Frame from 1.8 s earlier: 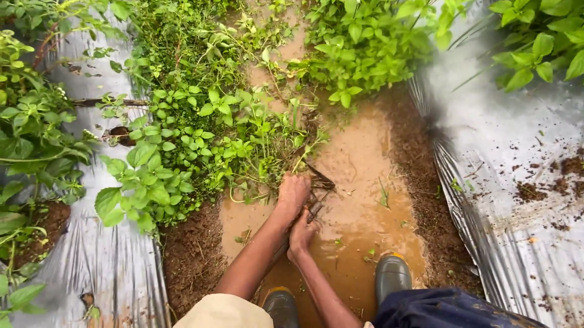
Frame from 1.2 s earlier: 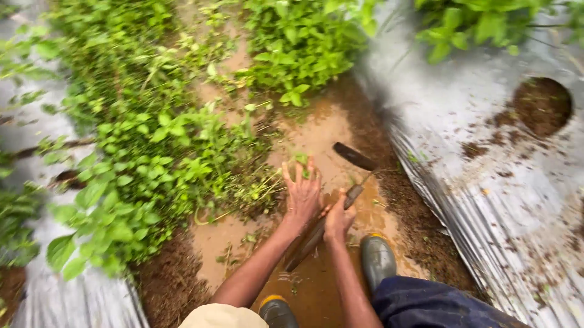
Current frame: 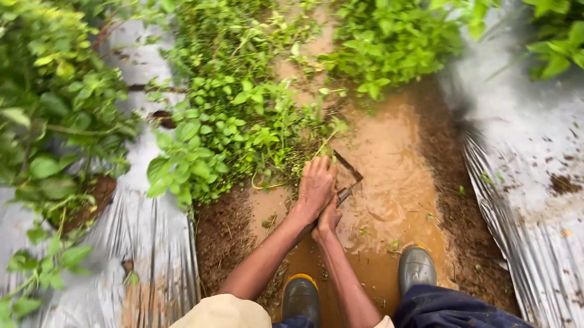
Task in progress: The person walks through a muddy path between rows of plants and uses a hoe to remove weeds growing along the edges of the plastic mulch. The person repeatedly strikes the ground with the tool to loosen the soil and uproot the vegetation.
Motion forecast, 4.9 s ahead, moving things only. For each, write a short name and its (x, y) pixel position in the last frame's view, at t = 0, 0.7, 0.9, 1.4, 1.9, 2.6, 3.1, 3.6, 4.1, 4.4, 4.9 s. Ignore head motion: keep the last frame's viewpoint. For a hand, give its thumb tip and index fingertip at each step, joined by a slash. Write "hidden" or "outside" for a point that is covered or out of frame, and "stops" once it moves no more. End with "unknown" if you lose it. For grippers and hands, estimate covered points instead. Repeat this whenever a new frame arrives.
hand hoe with wooden handle: (338, 200) (310, 207) (295, 221) (282, 227) (360, 184) (360, 173) (353, 180) (363, 182) (371, 184) (368, 183) (367, 195)
clump of uprooted green weeds: (308, 150) (289, 161) (271, 171) (224, 207) (235, 213) stops
small handful of muddy weeds: hidden hidden hidden hidden hidden hidden hidden hidden hidden (330, 164) (337, 179)
left hand: (333, 183)/(330, 164) (302, 176)/(274, 169) (283, 191)/(256, 186) (226, 229)/(211, 207) (327, 173)/(315, 145) (322, 163)/(315, 162) (316, 163)/(320, 169) (331, 188)/(332, 194) (341, 182)/(318, 157) (331, 175)/(326, 173) (330, 184)/(331, 189)
right hand: (333, 194)/(324, 205) (308, 205)/(303, 214) (288, 216)/(278, 232) (276, 224)/(276, 232) (353, 173)/(350, 184) (355, 165)/(351, 179) (349, 175)/(344, 186) (358, 171)/(355, 184) (365, 173)/(362, 187) (363, 174)/(361, 188) (365, 188)/(360, 200)

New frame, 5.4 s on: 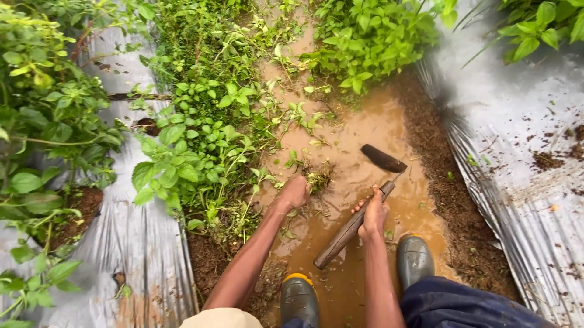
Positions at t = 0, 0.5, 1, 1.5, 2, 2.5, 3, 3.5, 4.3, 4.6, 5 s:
hand hoe with wooden handle: (375, 199) (331, 192) (325, 188) (348, 190) (364, 198) (358, 196) (337, 193) (341, 194) (328, 195) (319, 196) (325, 192)
small handful of muddy weeds: (316, 179) (212, 179) hidden hidden hidden hidden hidden hidden hidden hidden hidden
left hand: (307, 191)/(303, 196) (207, 192)/(210, 201) (206, 208)/(214, 192) (317, 187)/(315, 171) (313, 176)/(315, 177) (308, 192)/(310, 195) (297, 199)/(271, 189) (296, 209)/(294, 213) (251, 180)/(260, 183) (203, 188)/(197, 181) (265, 187)/(261, 168)
right hand: (373, 187)/(367, 200) (332, 177)/(328, 192) (329, 178)/(326, 190) (348, 182)/(345, 195) (364, 192)/(360, 205) (354, 188)/(350, 202) (333, 181)/(331, 194) (341, 183)/(340, 195) (327, 188)/(325, 199) (314, 187)/(313, 198) (324, 185)/(322, 196)

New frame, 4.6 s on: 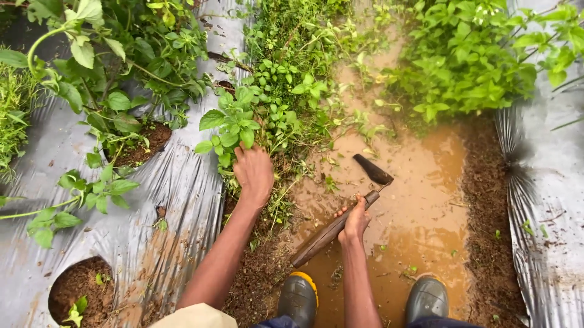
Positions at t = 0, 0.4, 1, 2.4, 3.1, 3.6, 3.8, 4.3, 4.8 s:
hand hoe with wooden handle: (359, 206) (364, 204) (383, 204) (370, 202) (348, 196) (347, 196) (335, 198) (326, 207) (327, 201)
left hand: (259, 159)/(254, 151) (313, 178)/(315, 160) (339, 173)/(341, 160) (295, 164)/(294, 158) (318, 183)/(321, 162) (299, 181)/(304, 173) (300, 177)/(306, 165) (300, 183)/(307, 173) (306, 179)/(307, 174)
right hand: (357, 195)/(352, 206) (366, 197)/(360, 207) (383, 199)/(378, 210) (374, 198)/(371, 208) (344, 189)/(341, 201) (344, 188)/(340, 200) (331, 189)/(327, 200) (322, 201)/(317, 210) (323, 194)/(317, 204)

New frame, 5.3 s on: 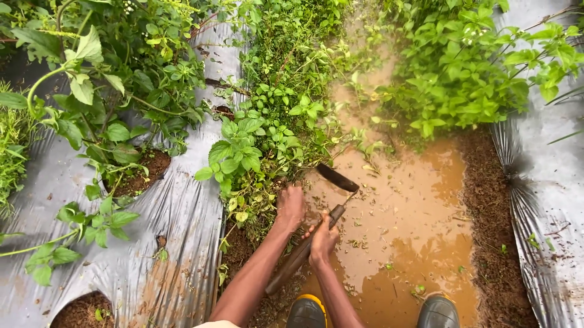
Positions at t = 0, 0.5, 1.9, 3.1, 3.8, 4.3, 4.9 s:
hand hoe with wooden handle: (328, 220) (324, 224) (514, 202) (520, 130) (475, 143) (484, 142) (496, 139)
left hand: (298, 204)/(297, 197) (289, 208)/(294, 185) (521, 163)/(514, 161) (476, 88)/(472, 93) (446, 107)/(463, 108) (473, 107)/(471, 110) (448, 125)/(447, 128)
right hand: (325, 215)/(316, 222) (323, 217)/(315, 224) (507, 194)/(502, 192) (510, 120)/(502, 124) (466, 138)/(463, 139) (472, 140)/(471, 141) (483, 133)/(482, 134)

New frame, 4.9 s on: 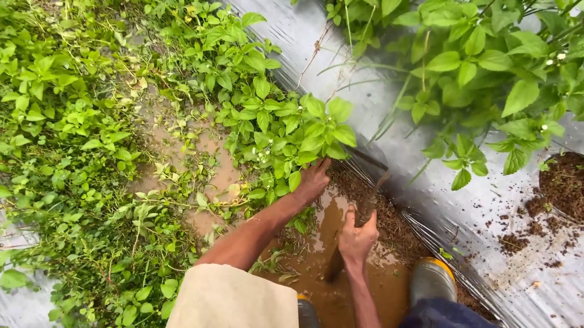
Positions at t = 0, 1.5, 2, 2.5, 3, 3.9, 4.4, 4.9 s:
hand hoe with wooden handle: (364, 211) (364, 199) (346, 204) (348, 198) (349, 196) (352, 196) (356, 195) (357, 189)
left hand: (318, 179)/(319, 186) (317, 183)/(318, 164) (320, 175)/(317, 181) (324, 182)/(319, 181) (319, 189)/(332, 167) (308, 186)/(313, 189) (319, 177)/(316, 188) (324, 179)/(317, 192)
right hand: (351, 212)/(350, 211) (348, 201)/(348, 202) (337, 207)/(341, 210) (343, 202)/(345, 203) (338, 205)/(340, 209) (342, 206)/(348, 202) (344, 202)/(349, 201) (346, 199)/(349, 193)

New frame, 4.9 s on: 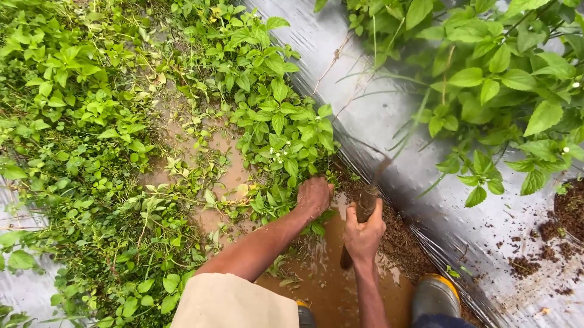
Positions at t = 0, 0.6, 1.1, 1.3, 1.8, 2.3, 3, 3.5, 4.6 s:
hand hoe with wooden handle: (366, 200) (352, 209) (357, 212) (369, 205) (362, 206) (353, 213) (370, 210) (362, 225) (331, 242)
left hand: (332, 188)/(324, 200) (332, 190)/(323, 201) (330, 191)/(322, 200) (329, 193)/(319, 200) (326, 195)/(320, 201) (325, 189)/(317, 198) (324, 195)/(316, 202) (320, 199)/(306, 191) (296, 192)/(295, 192)
right hand: (353, 209)/(357, 204) (345, 219)/(350, 215) (348, 220)/(356, 214) (354, 214)/(358, 210) (352, 216)/(356, 209) (346, 225)/(349, 219) (356, 218)/(359, 212) (346, 229)/(350, 224) (322, 240)/(323, 237)

